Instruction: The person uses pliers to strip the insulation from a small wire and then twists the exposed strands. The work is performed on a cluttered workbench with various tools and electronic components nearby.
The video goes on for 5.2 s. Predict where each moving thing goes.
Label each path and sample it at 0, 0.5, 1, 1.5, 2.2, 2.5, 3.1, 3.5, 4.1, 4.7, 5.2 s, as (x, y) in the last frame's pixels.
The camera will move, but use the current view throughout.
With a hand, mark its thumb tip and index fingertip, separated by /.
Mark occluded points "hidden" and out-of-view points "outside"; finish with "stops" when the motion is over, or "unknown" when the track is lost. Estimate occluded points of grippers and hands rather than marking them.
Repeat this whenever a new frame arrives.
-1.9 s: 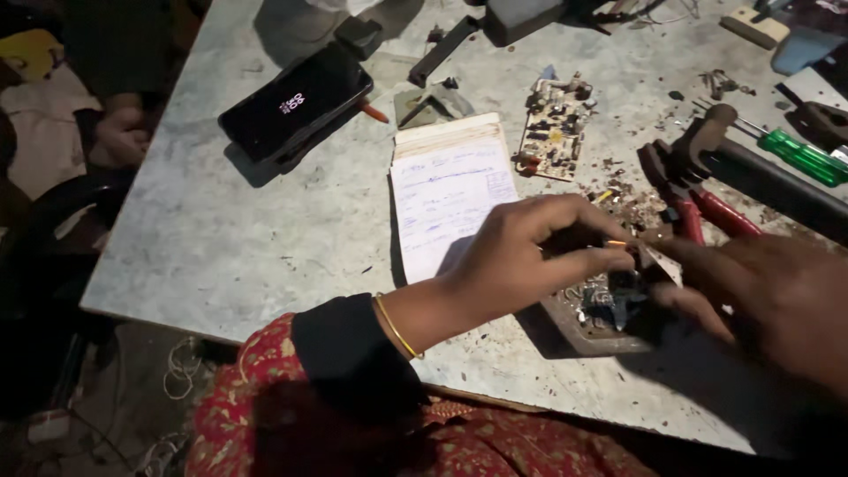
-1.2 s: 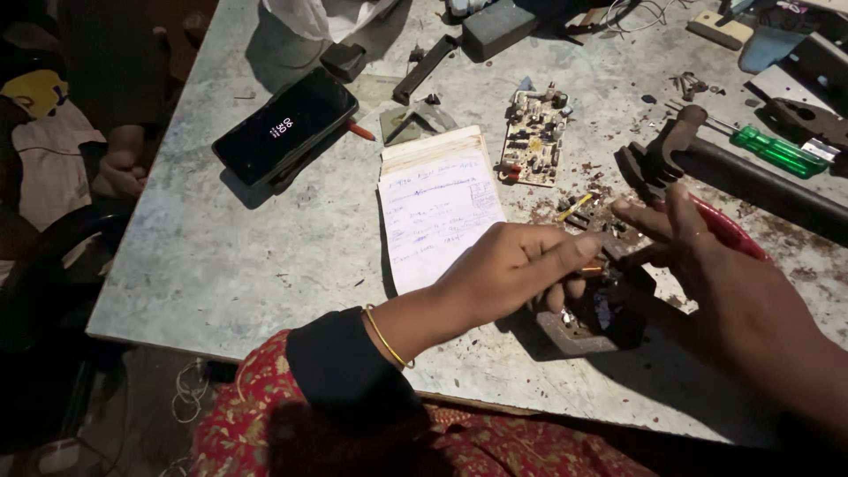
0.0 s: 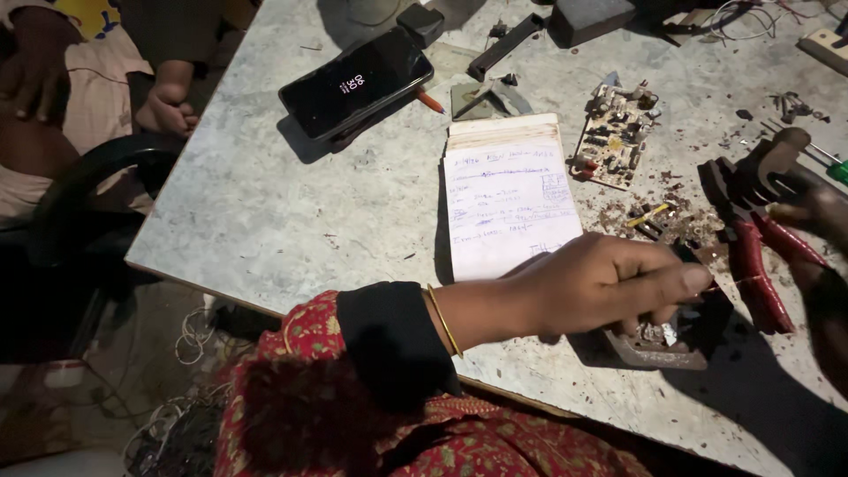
small copper wire coil: (708, 284) (702, 263) (696, 240) (691, 257) (717, 309) (713, 292) (698, 269) (666, 219) (699, 291) (703, 302) (708, 281)
left hand: (692, 286)/(663, 322) (688, 293)/(688, 307) (683, 268)/(686, 239) (679, 260)/(681, 247) (697, 325)/(706, 307) (694, 297)/(704, 292) (687, 282)/(693, 263) (663, 235)/(661, 204) (694, 310)/(702, 282) (700, 322)/(695, 301) (690, 303)/(689, 283)
right hand: (772, 243)/(783, 217) (768, 302)/(768, 283) (764, 318)/(754, 301) (780, 299)/(832, 229) (733, 326)/(730, 286) (734, 316)/(743, 283) (763, 293)/(769, 276) outside (712, 316)/(726, 282) (726, 330)/(730, 303) (757, 295)/(767, 286)

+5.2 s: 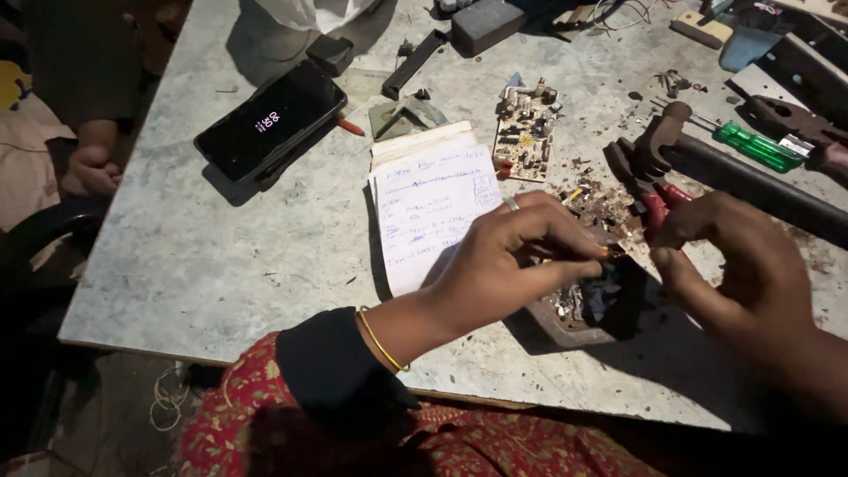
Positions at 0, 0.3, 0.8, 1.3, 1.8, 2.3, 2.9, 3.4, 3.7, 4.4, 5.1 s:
small copper wire coil: (606, 253) (587, 246) (603, 263) (604, 274) (579, 230) (599, 264) (595, 251) (580, 231) (583, 238) (592, 259) (603, 274)
left hand: (594, 277)/(590, 258) (588, 265)/(582, 240) (597, 283)/(591, 257) (599, 290)/(594, 269) (577, 248)/(570, 223) (587, 281)/(596, 251) (587, 269)/(587, 248) (574, 246)/(574, 228) (575, 251)/(575, 232) (575, 265)/(579, 252) (594, 292)/(588, 271)
right hand: (659, 256)/(664, 246) (665, 257)/(669, 220) (624, 288)/(620, 260) (641, 265)/(637, 252) (694, 232)/(684, 226) (635, 278)/(623, 237) (689, 234)/(670, 242) (773, 192)/(734, 216) (813, 179)/(796, 242) (624, 281)/(619, 253) (624, 275)/(631, 248)

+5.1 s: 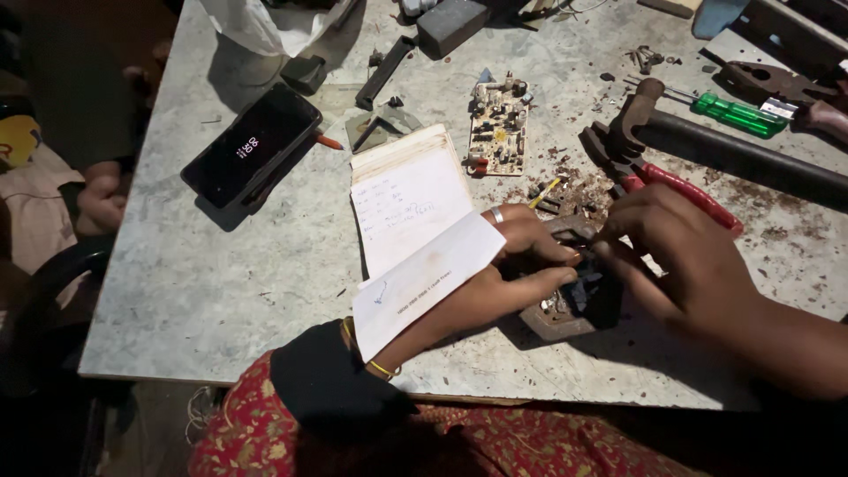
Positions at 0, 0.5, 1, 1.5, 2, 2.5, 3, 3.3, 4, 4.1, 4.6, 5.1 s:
small copper wire coil: (580, 262) (582, 279) (571, 257) (538, 222) (547, 241) (574, 261) (576, 265) (578, 261) (612, 287) (614, 284) (630, 280) (584, 255)
left hand: (569, 282)/(562, 261) (575, 293)/(571, 273) (558, 271)/(559, 250) (531, 235)/(530, 215) (546, 261)/(542, 240) (564, 283)/(554, 260) (567, 276)/(557, 267) (570, 283)/(563, 260) (586, 307)/(574, 291) (584, 308)/(578, 291) (590, 324)/(594, 287) (562, 271)/(589, 276)
right hand: (605, 262)/(609, 233) (617, 273)/(610, 241) (601, 297)/(590, 258) (618, 272)/(597, 238) (657, 227)/(639, 229) (602, 284)/(591, 246) (610, 292)/(601, 262) (612, 283)/(608, 249) (642, 288)/(628, 240) (650, 286)/(636, 239) (673, 271)/(663, 241) (674, 272)/(666, 252)

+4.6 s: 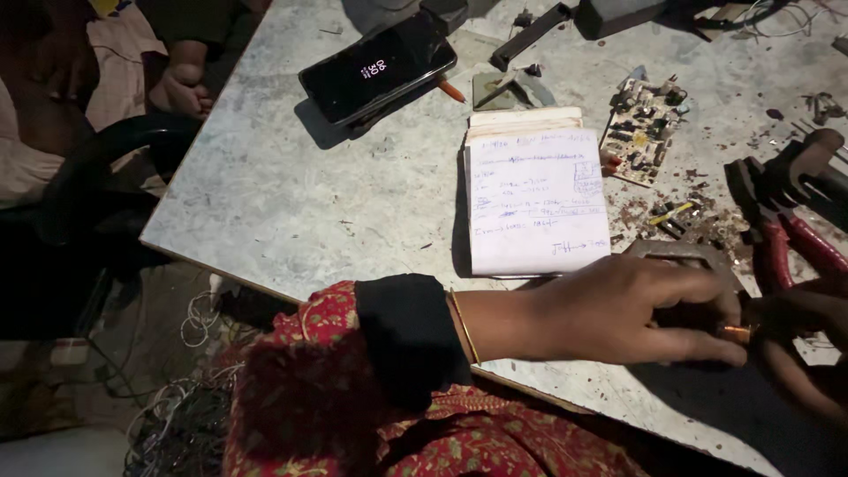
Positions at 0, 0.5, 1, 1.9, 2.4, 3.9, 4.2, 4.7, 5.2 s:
small copper wire coil: (737, 333) (733, 294) (728, 305) (706, 295) (694, 261) (712, 280) (717, 291) (698, 269) (705, 266)
white notepad with handwriting: (535, 196) (535, 196) (535, 196) (535, 196) (549, 204) (499, 249) stops
left hand: (734, 368)/(732, 330) (713, 303)/(718, 316) (714, 329)/(736, 309) (711, 316)/(699, 301) (602, 213)/(617, 195) (693, 288)/(708, 265) (694, 308)/(731, 295) (704, 278)/(671, 274) (710, 278)/(679, 269)
right hand: (764, 335)/(762, 302) (767, 337)/(764, 314) (771, 330)/(769, 309) (721, 327)/(734, 289) (727, 317)/(719, 278) (725, 324)/(728, 285) (710, 313)/(724, 271) (734, 335)/(722, 305) (747, 309)/(780, 268)

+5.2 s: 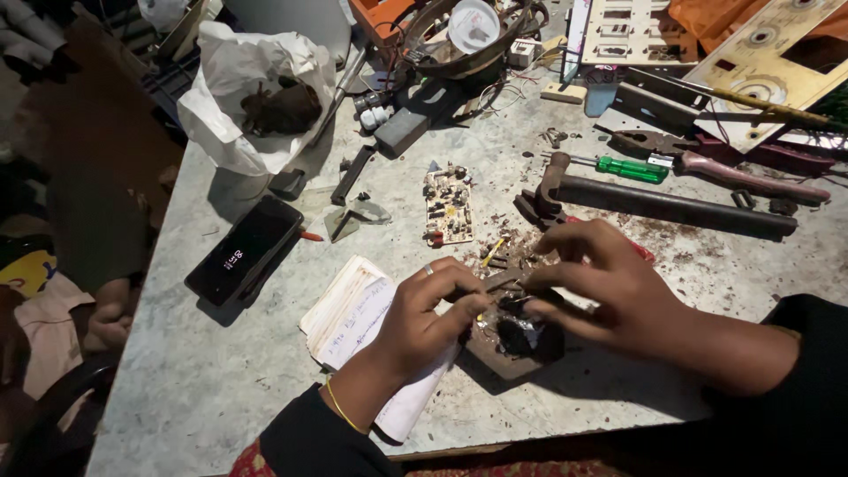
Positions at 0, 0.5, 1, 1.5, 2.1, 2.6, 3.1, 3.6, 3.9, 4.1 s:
small copper wire coil: (488, 294) (504, 306) (497, 297) (505, 313) (485, 286) (502, 301) (509, 306) (513, 313) (511, 319) (494, 307)
left hand: (487, 303)/(481, 302) (500, 321)/(501, 300) (497, 304)/(495, 294) (503, 332)/(489, 324) (481, 293)/(477, 290) (492, 308)/(497, 301) (501, 327)/(497, 299) (501, 324)/(506, 308) (492, 312)/(501, 326) (481, 303)/(490, 316)
right hand: (539, 309)/(531, 274) (535, 326)/(511, 289) (545, 339)/(524, 317) (553, 312)/(527, 279) (559, 315)/(519, 276) (542, 341)/(512, 297) (543, 340)/(510, 287) (548, 338)/(531, 319) (552, 317)/(540, 303) (562, 312)/(550, 291)

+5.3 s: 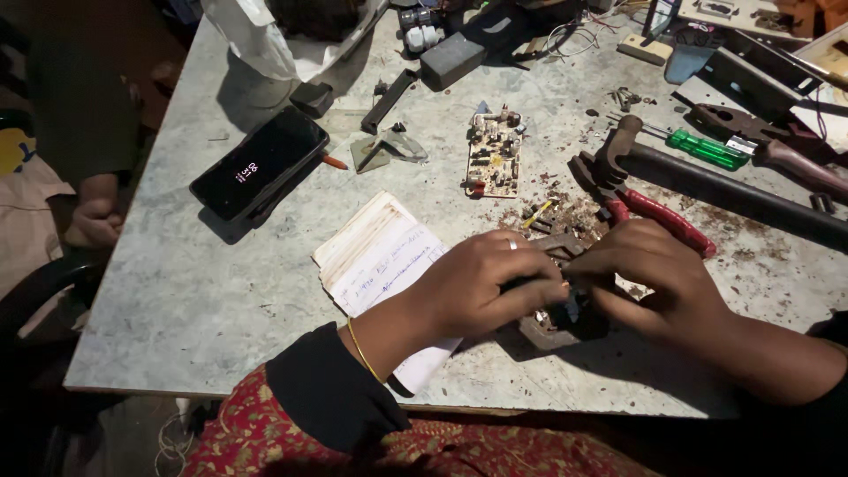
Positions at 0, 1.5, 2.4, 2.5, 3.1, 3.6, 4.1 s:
small copper wire coil: (564, 284) (582, 248) (534, 237) (537, 233) (536, 219) (529, 224) (540, 215)
left hand: (561, 301)/(555, 285) (478, 226)/(512, 251) (526, 255)/(525, 238) (527, 248)/(530, 243) (525, 221)/(536, 209) (528, 240)/(534, 221) (529, 231)/(525, 224)
right hand: (594, 295)/(581, 266) (599, 245)/(605, 236) (560, 249)/(551, 227) (562, 249)/(553, 227) (552, 256)/(545, 240) (567, 241)/(569, 220) (582, 245)/(583, 218)

